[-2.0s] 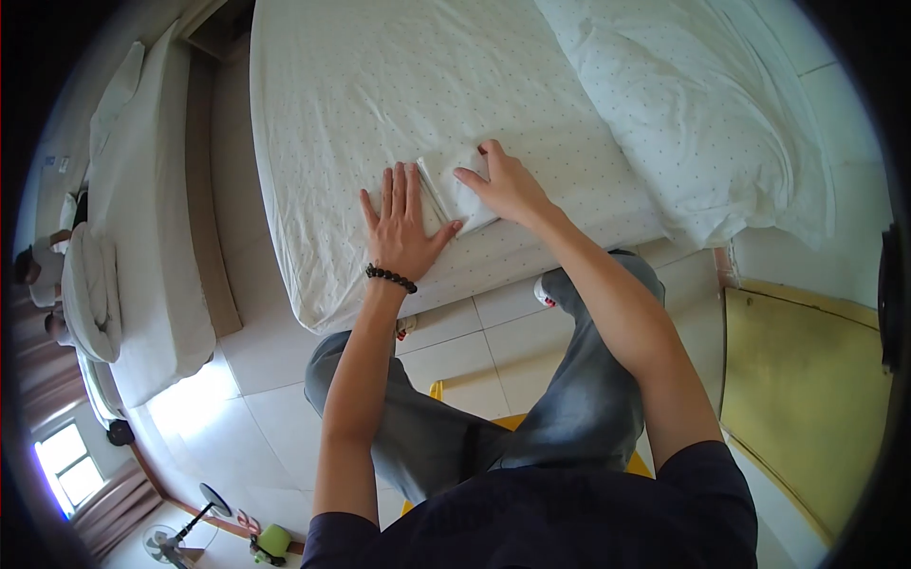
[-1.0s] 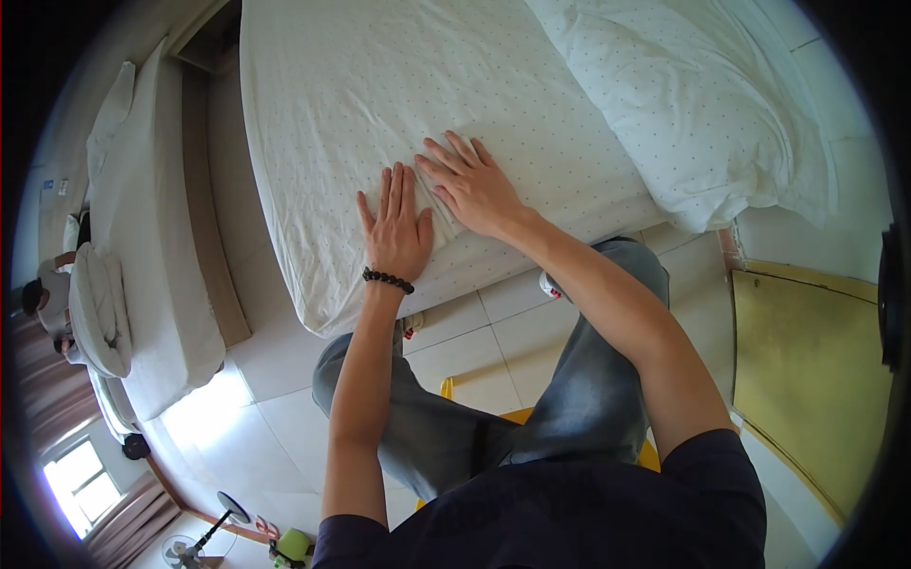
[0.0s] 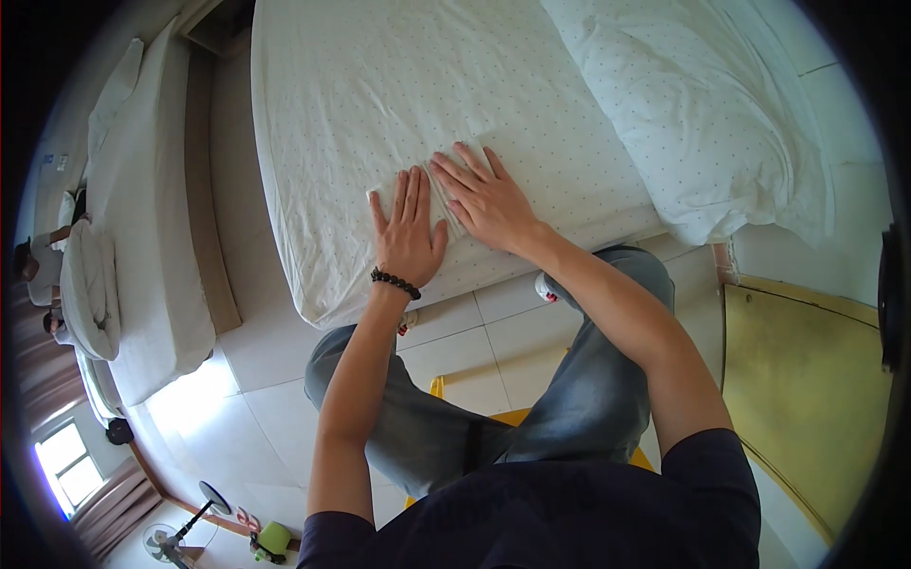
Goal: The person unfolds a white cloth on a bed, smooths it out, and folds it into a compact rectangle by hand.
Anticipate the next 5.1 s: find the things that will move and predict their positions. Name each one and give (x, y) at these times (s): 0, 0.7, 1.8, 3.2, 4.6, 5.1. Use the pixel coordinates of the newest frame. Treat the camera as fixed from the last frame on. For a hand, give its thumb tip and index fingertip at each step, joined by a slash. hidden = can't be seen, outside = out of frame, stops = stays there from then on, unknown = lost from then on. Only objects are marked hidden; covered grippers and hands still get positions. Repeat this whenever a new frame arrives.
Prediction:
white dotted cloth: (434, 203) (434, 203) (387, 224) (406, 190) (416, 186) (422, 201)
left hand: (438, 220)/(421, 172) (438, 225)/(417, 181) (379, 219)/(371, 203) (358, 210)/(383, 188) (386, 194)/(385, 175) (367, 189)/(374, 175)
right hand: (453, 197)/(440, 159) (457, 196)/(455, 154) (389, 263)/(381, 214) (401, 225)/(390, 189) (452, 141)/(434, 155) (432, 161)/(436, 172)

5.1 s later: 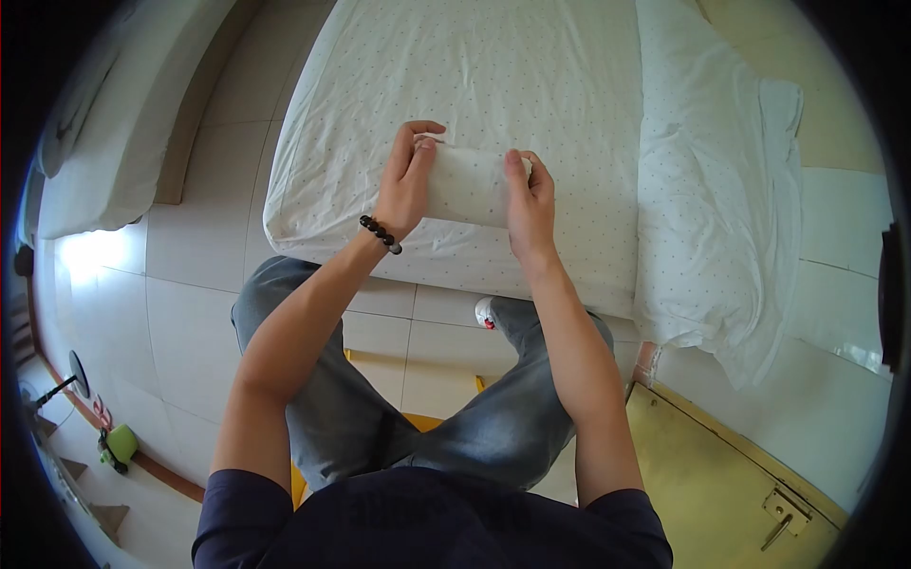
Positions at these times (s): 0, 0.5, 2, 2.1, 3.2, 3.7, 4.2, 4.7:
white dotted cloth: (471, 185) (449, 161) (458, 170) (458, 168) (461, 221) stops
left hand: (432, 142)/(442, 133) (418, 141)/(432, 131) (450, 202)/(455, 144) (445, 197)/(449, 140) (325, 210)/(321, 167) (369, 233)/(375, 206) (380, 207)/(387, 188) (390, 211)/(400, 197)
right hand: (506, 157)/(495, 167) (510, 153)/(482, 151) (472, 205)/(471, 166) (475, 205)/(470, 167) (582, 281)/(587, 261) (526, 528)/(526, 530) (468, 535)/(467, 532) (466, 540)/(462, 535)

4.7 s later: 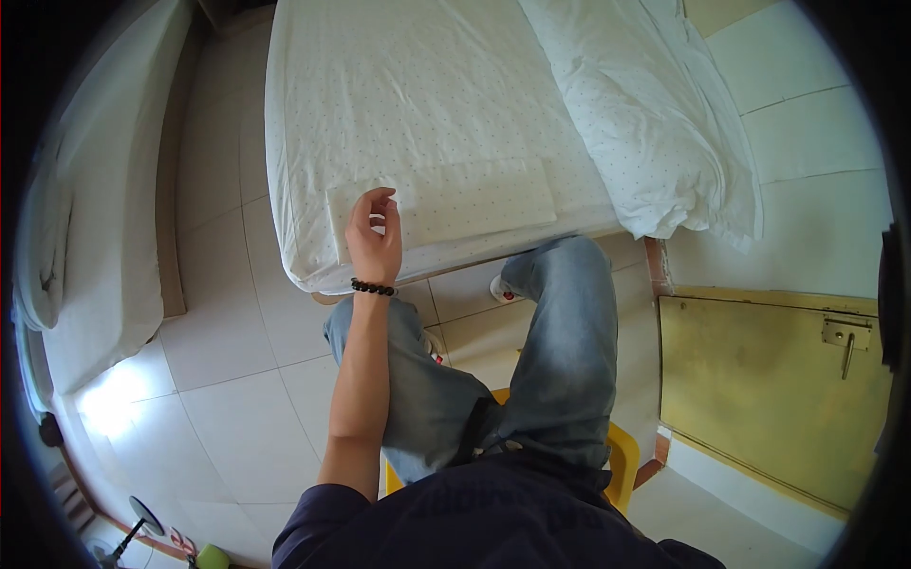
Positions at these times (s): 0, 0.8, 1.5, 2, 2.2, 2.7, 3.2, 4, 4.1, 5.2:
white dotted cloth: (443, 203) (443, 203) (447, 200) (447, 196) (448, 179) (447, 176) (444, 187) stops
left hand: (392, 210)/(395, 196) (421, 246)/(419, 222) (433, 226)/(443, 196) (335, 193)/(338, 179) (325, 163)/(329, 150) (324, 163)/(333, 147) (327, 186)/(333, 176) (411, 189)/(416, 152) (386, 183)/(385, 146) (345, 192)/(341, 146)
right hand: (575, 492)/(570, 490) (592, 317)/(592, 300) (485, 216)/(465, 194) (546, 153)/(537, 145) (547, 129)/(538, 121) (540, 126)/(533, 120) (527, 146)/(525, 139) (472, 167)/(468, 134) (491, 161)/(490, 129) (523, 155)/(522, 137)

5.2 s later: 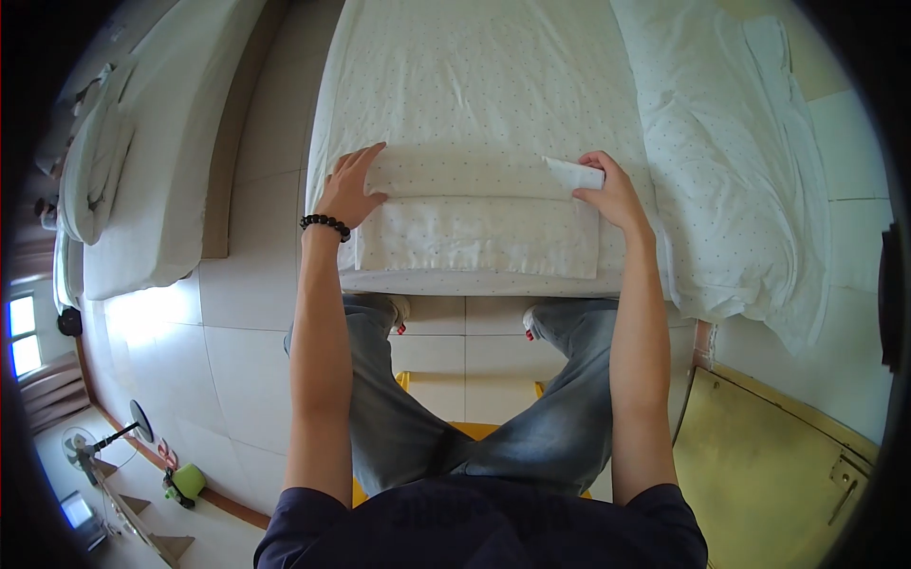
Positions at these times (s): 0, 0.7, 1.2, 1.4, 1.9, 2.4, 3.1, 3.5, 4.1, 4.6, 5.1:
white dotted cloth: (478, 211) (476, 209) (476, 209) (476, 209) (480, 210) (481, 187) (472, 185) (474, 195) stops
left hand: (377, 195)/(381, 145) (428, 190)/(446, 155) (418, 186)/(412, 147) (405, 185)/(397, 145) (386, 189)/(390, 161) (360, 163)/(366, 153) (407, 193)/(408, 144) (420, 193)/(437, 152) (417, 220)/(428, 180) (453, 211)/(457, 174) (376, 197)/(363, 165)
right hand: (581, 194)/(585, 172) (508, 196)/(508, 155) (535, 185)/(548, 148) (558, 191)/(564, 152) (580, 197)/(574, 173) (586, 173)/(587, 169) (544, 211)/(542, 160) (531, 193)/(518, 158) (536, 225)/(533, 185) (471, 208)/(482, 171) (558, 203)/(583, 177)

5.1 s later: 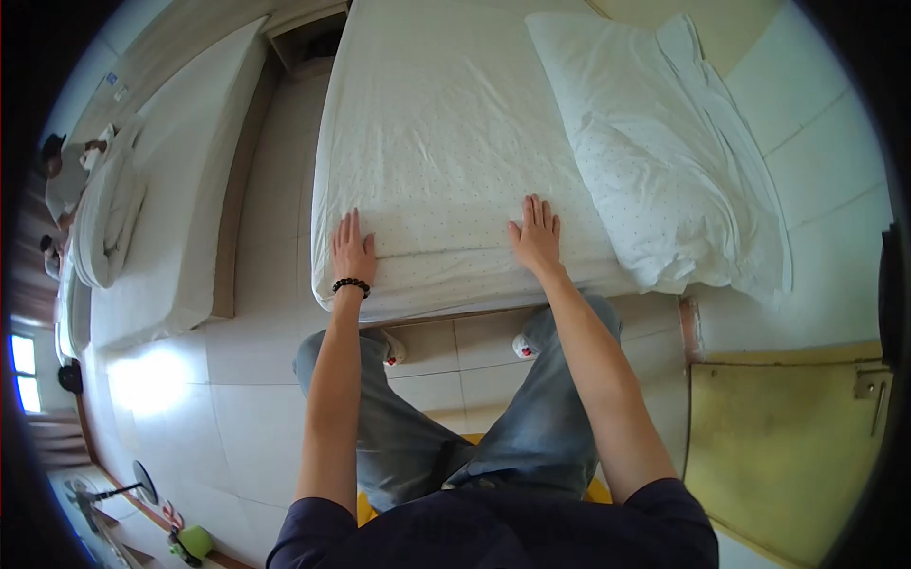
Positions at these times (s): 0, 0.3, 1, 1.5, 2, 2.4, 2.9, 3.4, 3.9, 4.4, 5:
white dotted cloth: (446, 229) (446, 229) (440, 230) (443, 184) (443, 219) (445, 219) (448, 214) (451, 241) (451, 242) (449, 242) (448, 232)
left hand: (368, 236)/(356, 211) (367, 249)/(344, 226) (367, 231)/(362, 225) (349, 206)/(344, 195) (373, 223)/(369, 209) (368, 227)/(367, 211) (367, 243)/(375, 230) (383, 239)/(387, 211) (363, 230)/(366, 206) (352, 208)/(344, 205) (350, 198)/(348, 194)
right hand: (511, 222)/(527, 197) (503, 214)/(514, 192) (514, 214)/(515, 200) (538, 180)/(535, 169) (512, 200)/(516, 185) (513, 206)/(520, 189) (525, 211)/(526, 204) (528, 204)/(533, 192) (531, 218)/(524, 191) (533, 201)/(536, 189) (529, 181)/(535, 170)

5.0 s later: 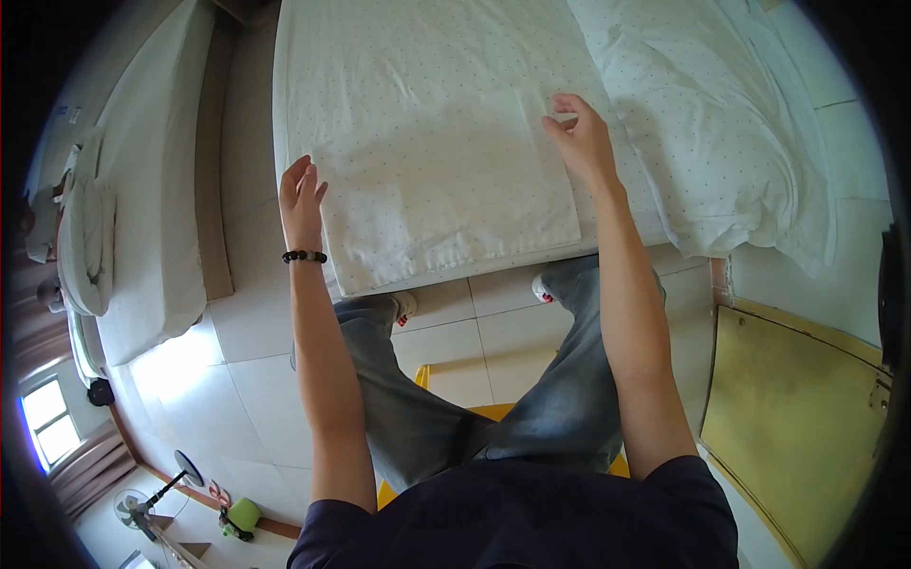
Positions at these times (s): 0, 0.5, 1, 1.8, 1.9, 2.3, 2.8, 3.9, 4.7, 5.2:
white dotted cloth: (443, 192) (443, 192) (446, 201) (446, 202) (446, 202) (438, 201) (422, 203) (404, 207) stops
left hand: (310, 169)/(307, 163) (471, 235)/(468, 180) (484, 268)/(487, 222) (543, 262)/(524, 207) (548, 253)/(524, 198) (547, 229)/(535, 181) (524, 219)/(510, 195) (483, 287)/(502, 279) (332, 240)/(304, 231) (344, 247)/(330, 237)
right hand: (547, 117)/(554, 100) (544, 158)/(563, 143) (557, 219)/(580, 201) (548, 189)/(540, 174) (550, 174)/(538, 162) (537, 123)/(524, 112) (493, 126)/(491, 101) (404, 163)/(427, 122) (349, 227)/(368, 172) (333, 177)/(363, 136)

